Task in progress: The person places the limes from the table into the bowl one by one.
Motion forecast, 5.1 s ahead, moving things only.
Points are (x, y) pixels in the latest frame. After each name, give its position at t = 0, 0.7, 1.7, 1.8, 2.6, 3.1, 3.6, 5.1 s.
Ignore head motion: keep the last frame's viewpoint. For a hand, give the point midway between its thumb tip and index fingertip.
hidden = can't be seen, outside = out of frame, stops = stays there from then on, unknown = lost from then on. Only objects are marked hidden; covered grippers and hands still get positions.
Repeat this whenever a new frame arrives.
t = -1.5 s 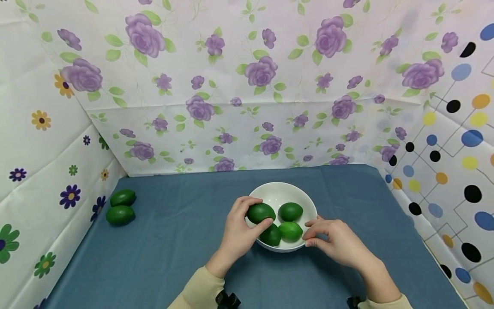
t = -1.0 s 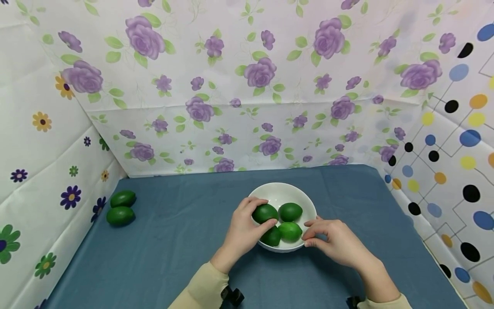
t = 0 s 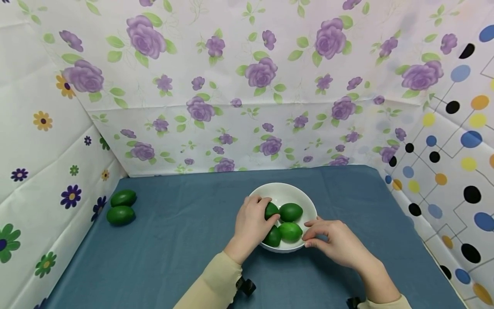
left hand: (272, 206) (270, 208) (270, 207) (270, 206) (274, 208) (275, 208) (268, 208) (187, 219)

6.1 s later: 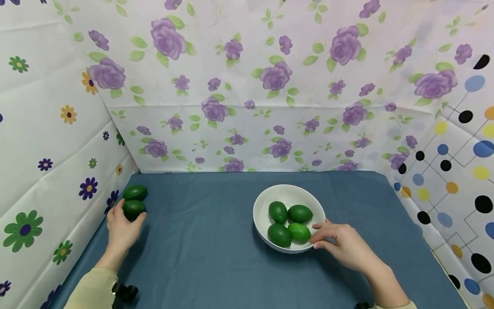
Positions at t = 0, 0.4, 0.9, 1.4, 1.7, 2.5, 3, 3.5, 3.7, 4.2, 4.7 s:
left hand: (134, 204) (132, 201) (132, 199) (134, 197) (135, 197) (132, 198) (127, 197) (125, 198) (127, 198) (133, 197) (136, 195)

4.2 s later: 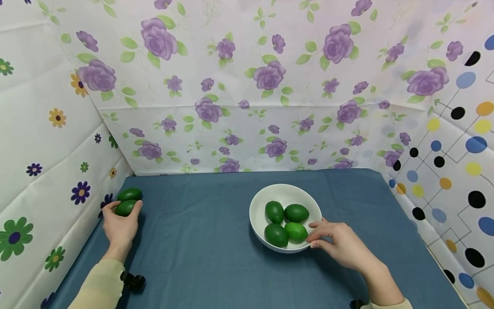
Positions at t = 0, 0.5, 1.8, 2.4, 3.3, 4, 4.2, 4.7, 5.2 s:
dark green lime: (127, 208) (131, 207) (156, 205) (174, 203) (213, 207) (230, 210) (235, 212) (244, 214) (250, 215)
left hand: (127, 200) (131, 198) (158, 196) (177, 195) (216, 201) (235, 205) (240, 207) (249, 209) (254, 210)

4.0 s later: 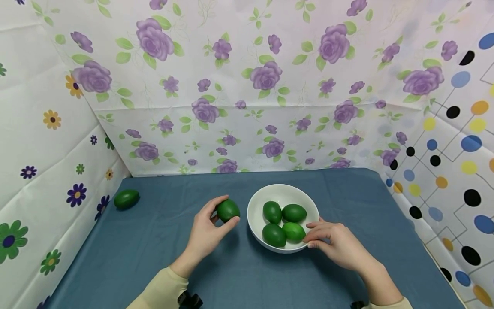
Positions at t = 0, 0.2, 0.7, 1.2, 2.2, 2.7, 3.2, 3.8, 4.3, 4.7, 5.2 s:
dark green lime: (228, 211) (233, 213) (241, 215) (247, 216) (269, 216) (280, 222) (282, 219) stops
left hand: (232, 206) (237, 207) (246, 209) (252, 211) (273, 213) (285, 216) (286, 212) (283, 208) (256, 204) (214, 200) (171, 200)

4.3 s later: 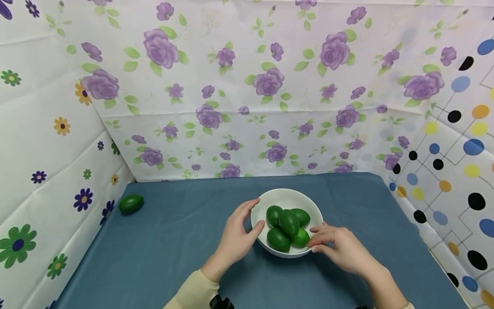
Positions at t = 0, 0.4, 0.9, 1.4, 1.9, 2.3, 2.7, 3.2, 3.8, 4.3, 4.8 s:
dark green lime: (131, 204) (131, 204) (131, 204) (131, 204) (131, 204) (133, 203) (134, 202) (134, 202) (143, 199) (185, 190) (226, 196)
left hand: (259, 208) (218, 204) (175, 205) (145, 199) (140, 199) (139, 197) (139, 198) (138, 199) (148, 196) (188, 188) (226, 195)

